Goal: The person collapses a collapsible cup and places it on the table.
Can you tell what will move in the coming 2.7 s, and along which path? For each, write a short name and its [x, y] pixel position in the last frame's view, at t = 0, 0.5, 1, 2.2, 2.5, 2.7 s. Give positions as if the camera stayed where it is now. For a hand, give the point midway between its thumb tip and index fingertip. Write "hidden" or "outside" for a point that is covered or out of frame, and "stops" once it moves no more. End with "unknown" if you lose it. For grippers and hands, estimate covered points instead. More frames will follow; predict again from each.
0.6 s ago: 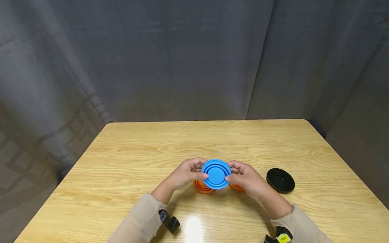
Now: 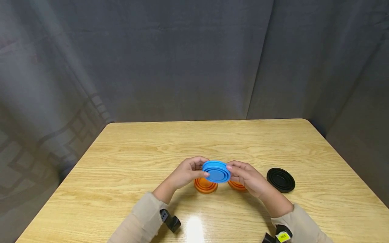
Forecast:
blue collapsible cup: [216, 171] [213, 172] [212, 168] [190, 165] [181, 167] [176, 168]
left hand: [213, 171] [210, 171] [207, 166] [186, 165] [177, 167] [173, 169]
right hand: [228, 170] [222, 175] [222, 169] [196, 166] [187, 167] [182, 169]

